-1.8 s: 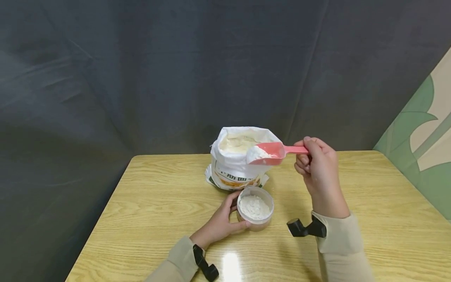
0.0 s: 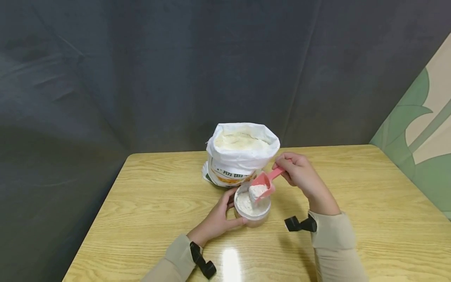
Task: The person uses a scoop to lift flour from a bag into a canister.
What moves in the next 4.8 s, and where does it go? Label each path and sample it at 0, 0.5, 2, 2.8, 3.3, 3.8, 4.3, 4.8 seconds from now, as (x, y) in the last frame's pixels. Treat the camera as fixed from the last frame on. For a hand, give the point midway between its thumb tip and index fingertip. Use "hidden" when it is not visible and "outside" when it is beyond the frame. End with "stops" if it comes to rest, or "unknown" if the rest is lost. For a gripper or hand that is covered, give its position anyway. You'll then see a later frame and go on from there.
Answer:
pink plastic scoop: (265, 183) (263, 187) (268, 184) (273, 179) (273, 177) (275, 169) (278, 148) (263, 132)
right hand: (281, 165) (271, 172) (275, 171) (287, 164) (293, 159) (302, 153) (311, 138) (285, 123)

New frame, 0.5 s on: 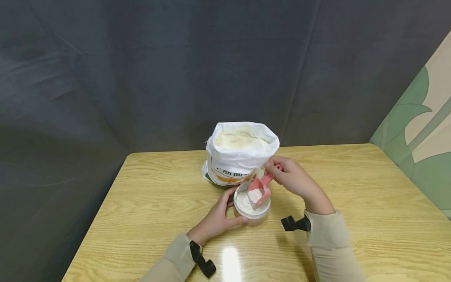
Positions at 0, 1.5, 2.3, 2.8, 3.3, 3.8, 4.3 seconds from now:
pink plastic scoop: (263, 186) (267, 183) (272, 179) (273, 176) (274, 168) (277, 147) (263, 131)
right hand: (271, 171) (275, 171) (287, 163) (293, 158) (302, 152) (311, 137) (285, 122)

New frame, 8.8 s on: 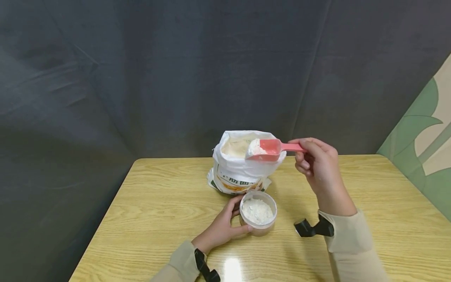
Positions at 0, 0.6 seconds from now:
pink plastic scoop: (273, 149) (283, 157)
right hand: (302, 141) (312, 151)

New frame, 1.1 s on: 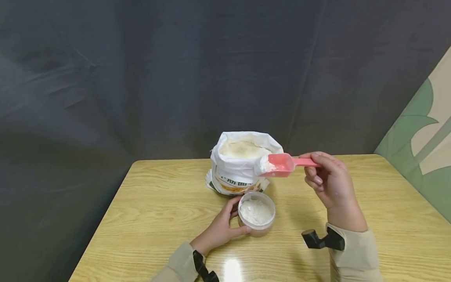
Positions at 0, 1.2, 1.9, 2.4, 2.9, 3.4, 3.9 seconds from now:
pink plastic scoop: (285, 164) (273, 191) (269, 194) (271, 192) (274, 192) (277, 188) (287, 178)
right hand: (312, 155) (290, 176) (283, 181) (286, 182) (288, 180) (294, 176) (313, 167)

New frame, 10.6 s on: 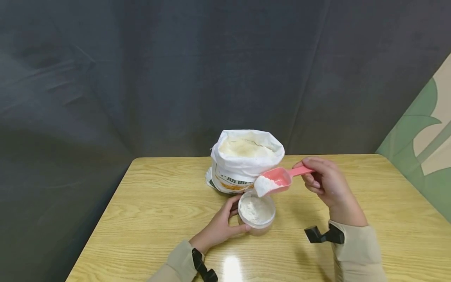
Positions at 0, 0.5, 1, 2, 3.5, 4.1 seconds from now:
pink plastic scoop: (282, 178) (272, 189) (269, 194) (272, 191) (278, 180) (291, 156)
right hand: (305, 164) (291, 174) (280, 183) (282, 182) (302, 162) (323, 141)

